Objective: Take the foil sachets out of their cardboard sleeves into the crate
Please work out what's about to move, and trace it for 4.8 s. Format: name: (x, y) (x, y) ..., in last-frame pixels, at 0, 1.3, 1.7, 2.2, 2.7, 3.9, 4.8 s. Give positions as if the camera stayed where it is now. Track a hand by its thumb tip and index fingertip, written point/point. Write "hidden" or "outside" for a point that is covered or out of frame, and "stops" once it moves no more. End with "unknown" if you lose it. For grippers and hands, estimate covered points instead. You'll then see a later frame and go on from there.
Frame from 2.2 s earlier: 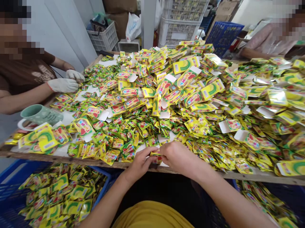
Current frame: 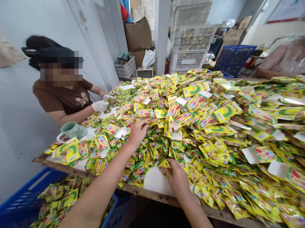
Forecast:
yellow cardboard sleeve: (144, 122) (176, 180) (172, 180) (170, 185) (175, 184) (168, 185) hidden
bunch of foil sachets: (165, 166) (182, 172) (173, 175) hidden hidden hidden hidden
bunch of foil sachets: hidden hidden hidden hidden hidden (181, 165) (175, 169)
left hand: (148, 126)/(151, 125) (178, 180)/(177, 166) (177, 183)/(175, 178) (170, 187)/(173, 181) (176, 184)/(176, 176) (165, 190)/(173, 182) (148, 129)/(143, 123)
right hand: (168, 169)/(166, 162) (181, 172)/(179, 171) (176, 174)/(173, 176) (178, 183)/(175, 180) (176, 183)/(175, 180) (178, 162)/(180, 160) (177, 170)/(174, 169)

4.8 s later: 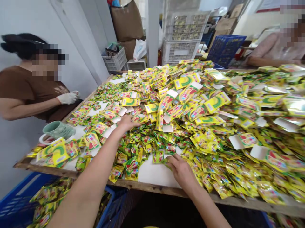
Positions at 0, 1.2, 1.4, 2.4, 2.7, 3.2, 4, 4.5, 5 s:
yellow cardboard sleeve: (138, 118) (164, 170) (162, 170) (163, 180) (162, 183) (161, 182) (166, 167) hidden hidden
yellow cardboard sleeve: hidden hidden hidden hidden hidden hidden hidden (165, 113) (170, 163)
bunch of foil sachets: hidden hidden hidden (179, 165) (180, 167) (162, 157) (169, 172) (162, 184) (190, 150)
left hand: (140, 124)/(135, 118) (168, 172)/(166, 166) (167, 173)/(166, 163) (160, 183)/(166, 177) (158, 188)/(168, 182) (158, 185)/(172, 182) (169, 162)/(173, 164) (172, 118)/(171, 110) (166, 165)/(167, 157)
right hand: (170, 161)/(167, 161) (166, 164)/(165, 166) (166, 169)/(163, 170) (169, 182)/(162, 178) (183, 167)/(181, 158) (162, 156)/(169, 153) (168, 175)/(166, 169) (166, 189)/(159, 183) (189, 153)/(189, 150)

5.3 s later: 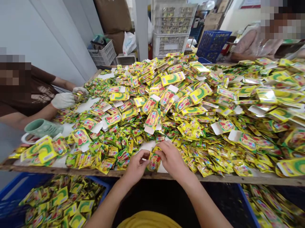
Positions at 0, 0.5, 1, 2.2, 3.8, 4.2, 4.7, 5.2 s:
yellow cardboard sleeve: (152, 120) (152, 120) (152, 120) (152, 120) (152, 119) (164, 157) (152, 158) (148, 162)
bunch of foil sachets: hidden hidden hidden hidden (171, 145) (168, 152) (155, 153) hidden
left hand: (153, 160)/(154, 156) (155, 166)/(155, 162) (152, 163)/(153, 164) (152, 164)/(154, 161) (152, 133)/(159, 126) (165, 156)/(163, 152) (159, 160)/(155, 158) unknown
right hand: (158, 151)/(155, 152) (153, 156)/(153, 159) (152, 164)/(152, 168) (157, 161)/(154, 159) (169, 144)/(171, 142) (169, 153)/(166, 154) (160, 152)/(156, 154) (152, 160)/(147, 161)

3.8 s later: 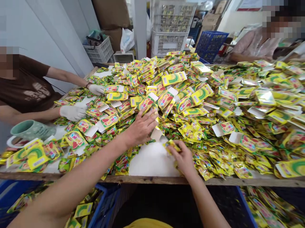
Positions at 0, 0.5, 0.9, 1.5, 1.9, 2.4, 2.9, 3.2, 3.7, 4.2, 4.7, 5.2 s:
yellow cardboard sleeve: (152, 120) (164, 160) (152, 162) (148, 165) (152, 166) (150, 167) (152, 166) (153, 169) (149, 170) (97, 206) (136, 200) (55, 208)
bunch of foil sachets: (172, 147) (169, 155) (155, 156) hidden hidden hidden hidden hidden hidden hidden hidden hidden
left hand: (153, 135)/(160, 127) (166, 158)/(163, 155) (160, 164)/(155, 162) unknown
right hand: (170, 146)/(171, 144) (170, 155)/(166, 156) (161, 155)/(157, 158) (153, 164)/(147, 165) (159, 160)/(158, 158) (153, 161)/(151, 158) (155, 164)/(152, 161) (155, 168)/(151, 165) (153, 160)/(149, 162) (145, 164)/(138, 154) (139, 187)/(139, 189) (165, 168)/(167, 166)

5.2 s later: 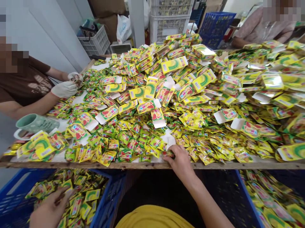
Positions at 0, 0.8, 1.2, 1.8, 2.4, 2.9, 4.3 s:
yellow cardboard sleeve: (158, 117) (158, 117) (158, 117) (156, 120) (180, 149) (173, 147) (168, 155)
bunch of foil sachets: (169, 154) (191, 142) (181, 144) (172, 164) (189, 142) (181, 141) hidden
left hand: (78, 188)/(76, 188) (175, 140)/(175, 139) (176, 143)/(177, 141) (151, 121)/(167, 116) (183, 154)/(181, 146) (179, 155)/(178, 148) (169, 148)/(170, 143)
right hand: (166, 155)/(169, 153) (192, 142)/(190, 140) (181, 146)/(179, 138) (182, 168)/(170, 164) (194, 145)/(191, 139) (181, 147)/(178, 144) (175, 147)/(170, 145)

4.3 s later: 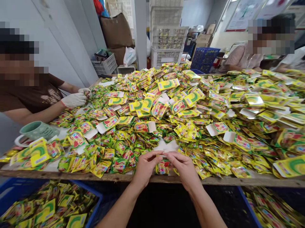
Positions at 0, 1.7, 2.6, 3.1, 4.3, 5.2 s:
yellow cardboard sleeve: (143, 127) (143, 127) (146, 125) (170, 163) (162, 164) (161, 166)
bunch of foil sachets: hidden (158, 159) (167, 168) (173, 153) hidden hidden
right hand: (167, 156)/(164, 154) (159, 160)/(157, 157) (170, 169)/(167, 167) (176, 156)/(172, 154) (166, 158)/(163, 156) (167, 164)/(163, 161)

